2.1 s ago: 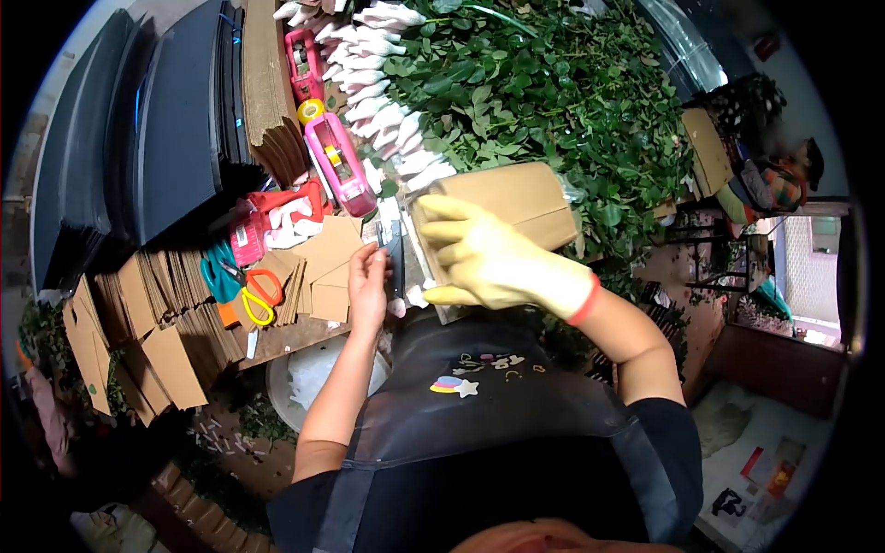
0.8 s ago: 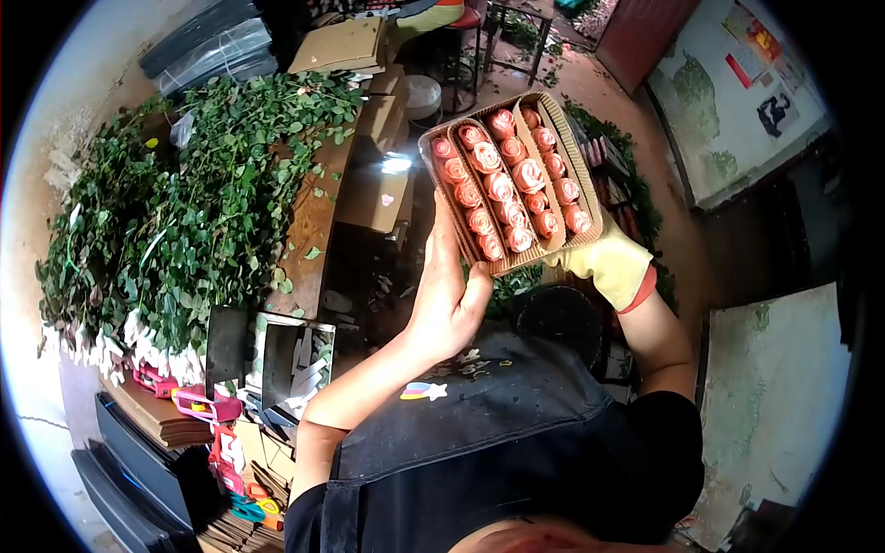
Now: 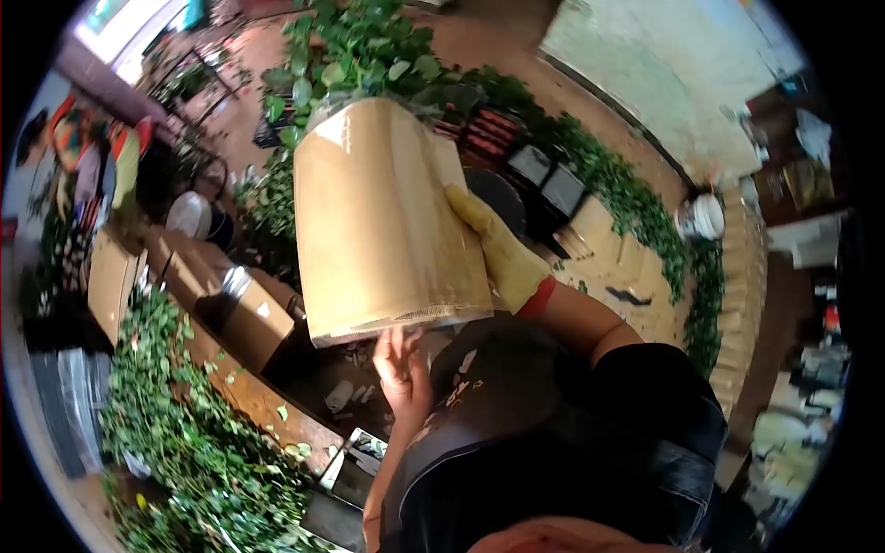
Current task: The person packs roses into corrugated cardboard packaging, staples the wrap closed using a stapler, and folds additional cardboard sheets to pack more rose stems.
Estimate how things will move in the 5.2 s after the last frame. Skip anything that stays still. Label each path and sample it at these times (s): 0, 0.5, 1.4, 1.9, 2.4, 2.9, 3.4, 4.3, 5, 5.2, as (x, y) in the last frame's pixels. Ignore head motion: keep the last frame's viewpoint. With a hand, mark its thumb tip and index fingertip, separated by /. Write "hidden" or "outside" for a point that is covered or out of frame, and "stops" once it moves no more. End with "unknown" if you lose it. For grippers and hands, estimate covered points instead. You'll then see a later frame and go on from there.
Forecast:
cardboard-wrapped rose bouquet: (387, 218) (567, 183) (528, 156) (509, 140) (509, 140) (509, 140) hidden hidden hidden hidden
large corrugated cardboard sheet: (256, 324) (256, 324) (256, 324) (256, 324) (256, 324) (246, 306) (222, 302) outside (365, 531) (365, 543)
left hand: (413, 357)/(387, 328) (483, 298)/(479, 280) (506, 360)/(488, 346) (447, 408)/(428, 399) (441, 419)/(427, 417) (320, 364)/(329, 367) (252, 307)/(257, 303) (327, 537)/(315, 512) (369, 487)/(355, 494) (374, 482)/(356, 504)
right hand: (452, 185)/(416, 192) (614, 168)/(607, 166) (541, 146)/(544, 136) (386, 326)/(378, 323) (276, 317)/(288, 290) (268, 256)/(278, 251) (201, 236)/(168, 228) outside (347, 548)/(341, 545) outside

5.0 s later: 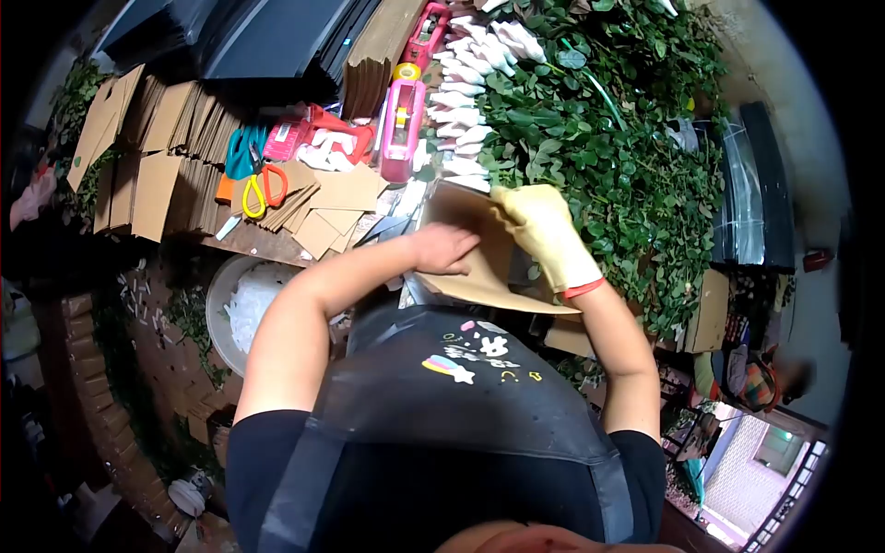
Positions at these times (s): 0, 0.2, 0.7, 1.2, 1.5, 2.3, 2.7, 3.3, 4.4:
large corrugated cardboard sheet: (480, 260) (481, 253) (475, 244) (486, 228) (485, 229) (480, 248) (489, 242) (488, 243) (488, 235)
small cardboard insert: (348, 189) (348, 189) (348, 189) (348, 189) (338, 197) (450, 245) (455, 237) stops
left hand: (465, 274)/(472, 241) (456, 272)/(467, 221) (456, 269)/(464, 220) (461, 253)/(468, 217) (461, 244)/(467, 221) (435, 238)/(448, 226) (440, 270)/(458, 253) stops
right hand: (496, 210)/(502, 208) (499, 202)/(501, 182) (484, 220)/(487, 172) (356, 215)/(363, 203) (364, 199)/(362, 184) (456, 248)/(460, 265) (570, 168)/(558, 154) (652, 151)/(648, 144) (605, 162)/(603, 146)

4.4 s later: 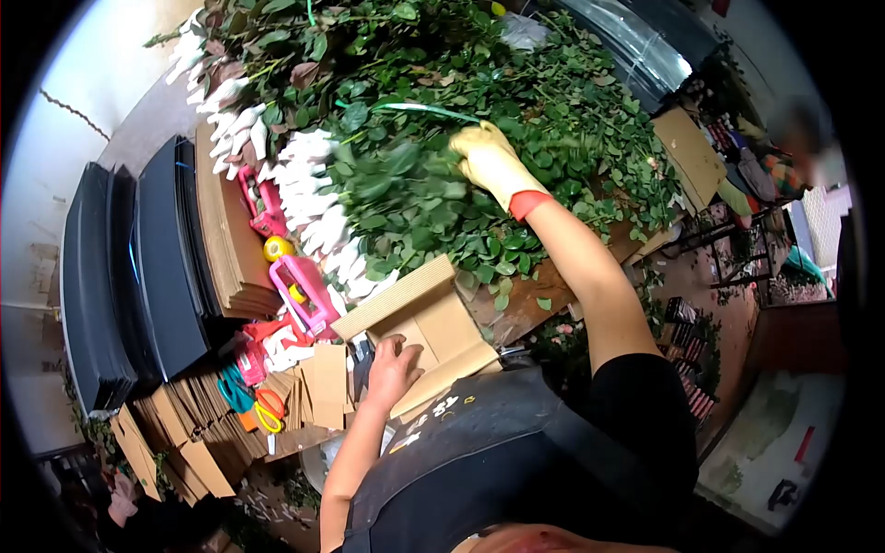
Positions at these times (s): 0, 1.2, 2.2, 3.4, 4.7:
small cardboard insert: (407, 336) (406, 338) (418, 351) (413, 338) (401, 330)
long-stemmed pink rose: hidden hidden (466, 305) (489, 338) (489, 338)
long-stemmed pink rose: hidden hidden hidden (452, 248) (477, 325)
left hand: (420, 373)/(419, 350) (420, 373)/(419, 349) (428, 374)/(404, 333) (425, 373)/(421, 359) (410, 364)/(409, 351)
right hand: (464, 165)/(451, 152) (476, 202)/(472, 191) (523, 278)/(515, 287) (521, 222)/(496, 214) (532, 261)/(515, 254)

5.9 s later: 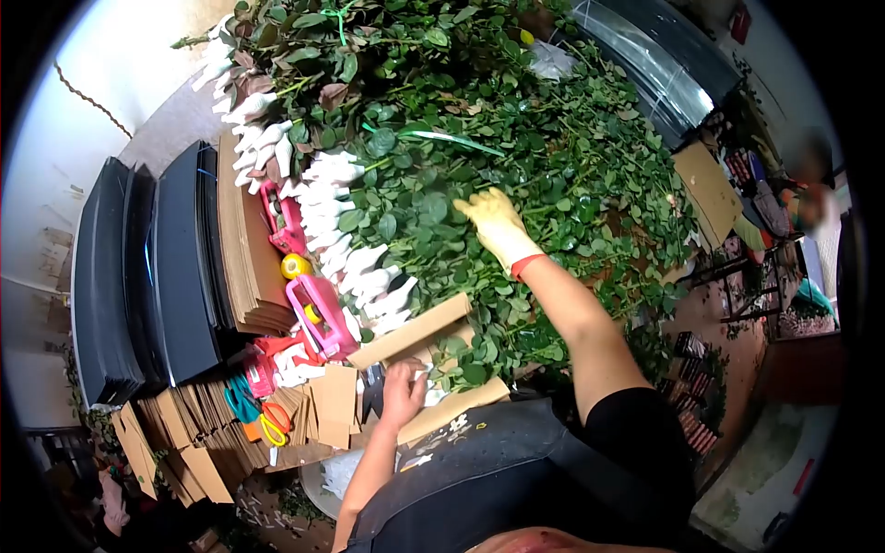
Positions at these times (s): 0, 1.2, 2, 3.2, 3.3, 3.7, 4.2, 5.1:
long-stemmed pink rose: (449, 221) (487, 319) (475, 343) stops
rose with reddish leaves: hidden hidden (333, 37) outside (339, 4) (357, 82) (438, 169) (441, 225)
left hand: (424, 376)/(420, 370) (422, 374)/(413, 358) (425, 375)/(423, 349) (423, 363)/(419, 353) stops
right hand: (479, 218)/(458, 200) (538, 269)/(531, 277) (374, 48)/(362, 25) outside outside (397, 60)/(400, 54) (458, 139)/(460, 137) (509, 185)/(507, 194)

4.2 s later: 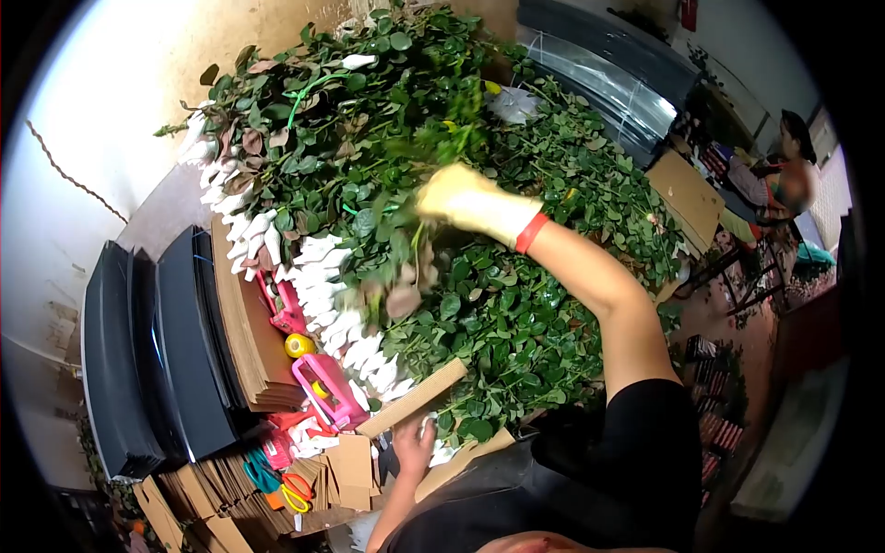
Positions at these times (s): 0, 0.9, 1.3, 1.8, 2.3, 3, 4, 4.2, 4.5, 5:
long-stemmed pink rose: (480, 397) (480, 397) (480, 397) (480, 397) (480, 397) (480, 397) (480, 397) (480, 397) (466, 402) (457, 415)
rose with reddish leaves: (418, 242) (421, 307) (310, 137) (320, 128) hidden hidden hidden hidden hidden hidden
long-stemmed rose with a yellow leaf: hidden hidden hidden (345, 180) (440, 339) (484, 390) (469, 388) stops
left hand: (429, 421)/(422, 413) (430, 423)/(424, 416) (429, 424)/(423, 415) (429, 422)/(424, 414) (428, 427)/(420, 415) (427, 426)/(415, 418) (406, 424)/(404, 431) (372, 438)/(381, 443) (414, 446)/(403, 453) (394, 474)/(388, 484)
right hand: (432, 211)/(434, 209) (476, 263)/(475, 274) (339, 124)/(334, 126) (366, 176)/(363, 173) (479, 319)/(474, 321) (437, 416)/(442, 402) (432, 413)/(433, 396) (435, 410)/(439, 397) (434, 422)/(428, 397) (428, 442)/(436, 428)

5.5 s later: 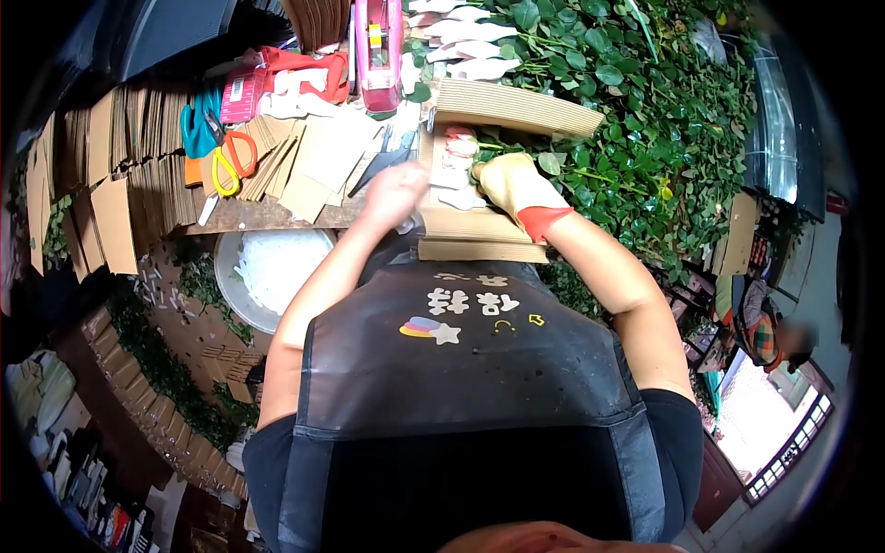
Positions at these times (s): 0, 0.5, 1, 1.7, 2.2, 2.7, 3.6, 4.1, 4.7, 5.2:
long-stemmed rose with a yellow leaf: (553, 165) (553, 165) (553, 165) (553, 165) (553, 165) (553, 165) (548, 163) (562, 162) (557, 159) (572, 165)
left hand: (428, 175)/(423, 182) (447, 205)/(437, 198) (427, 192)/(427, 201) (452, 201)/(428, 155) (454, 197)/(441, 172) (455, 187)/(440, 150) (459, 175)/(435, 137) (455, 157)/(440, 142) (454, 159)/(431, 138) (364, 73)/(347, 61)
right hand: (479, 176)/(484, 180) (484, 202)/(479, 195) (470, 195)/(475, 195) (473, 197)/(476, 196) (469, 192)/(473, 188) (469, 175)/(476, 169) (482, 159)/(481, 157) (487, 156)/(471, 140) (472, 151)/(463, 129) (515, 162)/(507, 129)

